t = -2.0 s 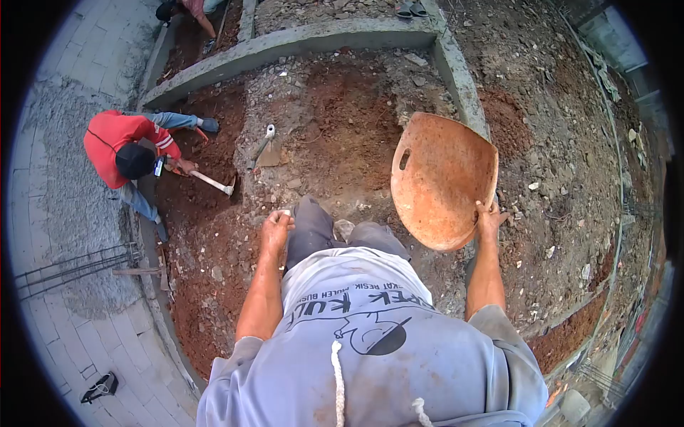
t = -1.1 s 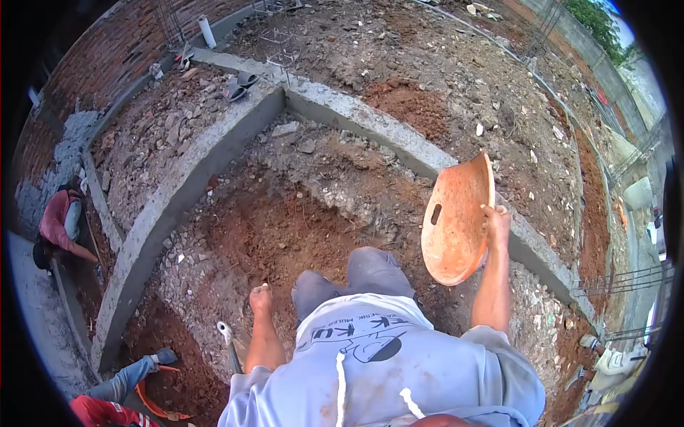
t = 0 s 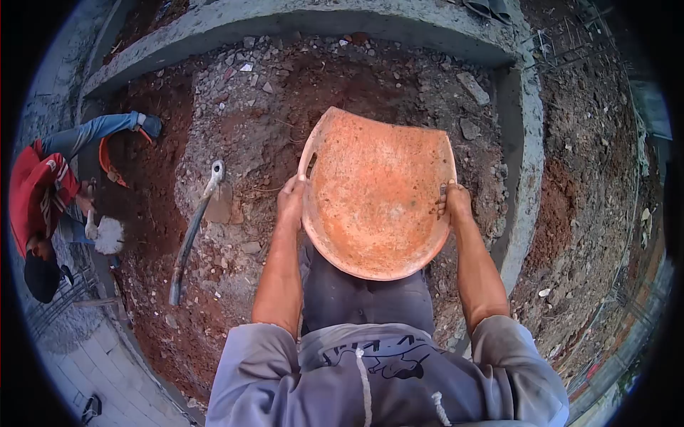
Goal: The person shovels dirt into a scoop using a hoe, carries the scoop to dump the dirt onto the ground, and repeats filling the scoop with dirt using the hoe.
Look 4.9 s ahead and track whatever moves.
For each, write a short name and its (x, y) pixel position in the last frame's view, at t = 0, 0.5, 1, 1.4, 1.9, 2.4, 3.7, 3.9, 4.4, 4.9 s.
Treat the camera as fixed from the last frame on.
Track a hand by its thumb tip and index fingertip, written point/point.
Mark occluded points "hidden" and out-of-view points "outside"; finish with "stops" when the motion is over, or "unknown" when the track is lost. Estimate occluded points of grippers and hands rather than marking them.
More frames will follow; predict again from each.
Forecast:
orange plastic dirt scoop: (378, 194) (353, 215) (352, 202) (350, 192) stops
hoe with gray metal handle: (198, 217) (198, 217) (198, 217) (198, 217) (220, 204) (393, 180) (410, 154) (486, 106) (343, 112) (356, 140)
left hand: (296, 176)/(305, 179) (309, 186)/(311, 194) (313, 194)/(312, 202) (264, 179)/(254, 172) (217, 248)/(204, 245) (354, 264)/(338, 261) (362, 212)/(356, 211) (403, 139)/(393, 137) (341, 158)/(341, 158) (353, 207)/(348, 210)
right hand: (450, 180)/(443, 192) (392, 188)/(394, 196) (384, 167)/(389, 172) (361, 193)/(368, 191) (338, 218)/(344, 216) (387, 171)/(384, 173) (372, 160)/(375, 158) (441, 99)/(441, 97) (333, 117)/(334, 119) (341, 155)/(341, 156)

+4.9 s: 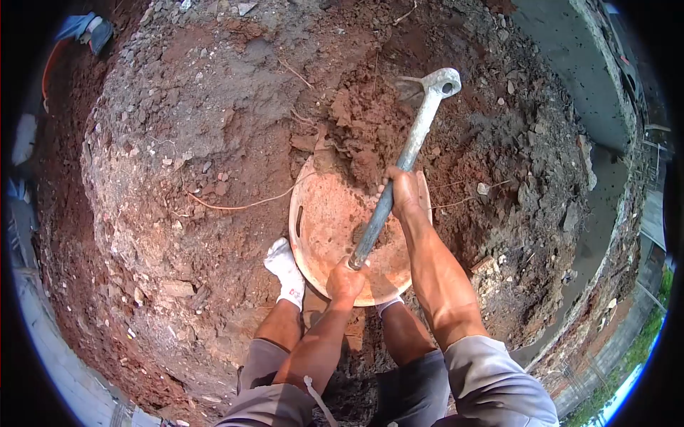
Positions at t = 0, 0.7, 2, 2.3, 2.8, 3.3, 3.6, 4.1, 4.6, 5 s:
hoe with gray metal handle: (408, 155) (624, 102) (617, 43) (380, 86) (384, 159) hidden (394, 95) (363, 141) (517, 191) (425, 125)
left hand: (367, 270)/(356, 268) (481, 76)/(471, 79) (528, 40)/(517, 43) (358, 187)/(355, 194) (362, 281)/(350, 281) unknown

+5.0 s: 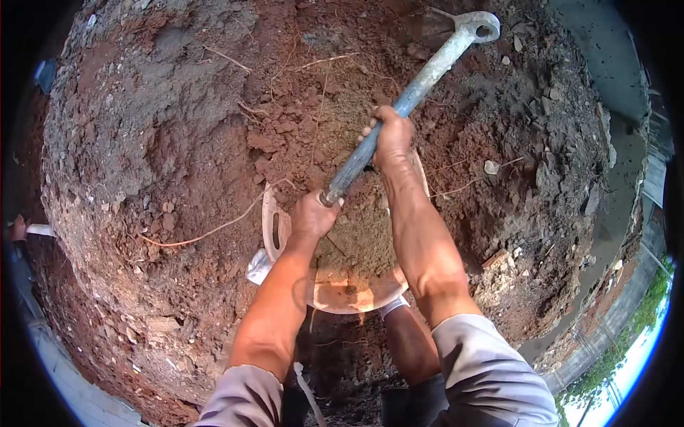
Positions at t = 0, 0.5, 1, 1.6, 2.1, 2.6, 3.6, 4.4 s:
hoe with gray metal handle: (415, 94) (391, 186) (513, 101) (345, 183) (466, 197) (332, 114) (553, 141) (352, 231)
left hand: (342, 196)/(334, 192) (346, 326)/(331, 322) (374, 205)/(354, 198) (287, 335)/(271, 321) (329, 323)/(320, 313) (315, 272)/(293, 266) (432, 237)/(413, 229) (274, 364)/(260, 354)
right hand: (390, 104)/(388, 107) (357, 237)/(353, 237) (488, 85)/(480, 84) (327, 197)/(323, 200) (425, 233)/(419, 234) (298, 134)/(300, 138) (537, 148)/(531, 157) (320, 264)/(317, 264)

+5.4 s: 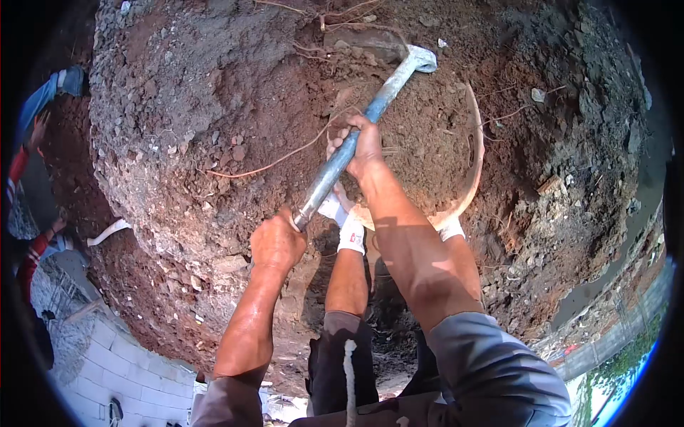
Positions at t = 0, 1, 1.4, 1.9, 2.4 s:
hoe with gray metal handle: (369, 117) (200, 178) (104, 218) stops
left hand: (304, 229)/(292, 218) outside (127, 400)/(115, 389) (312, 234)/(298, 222) (339, 168)/(326, 176)
right hand: (351, 114)/(347, 120) (111, 376)/(142, 359) (339, 297)/(354, 285) (482, 171)/(494, 167) (466, 126)/(467, 140)

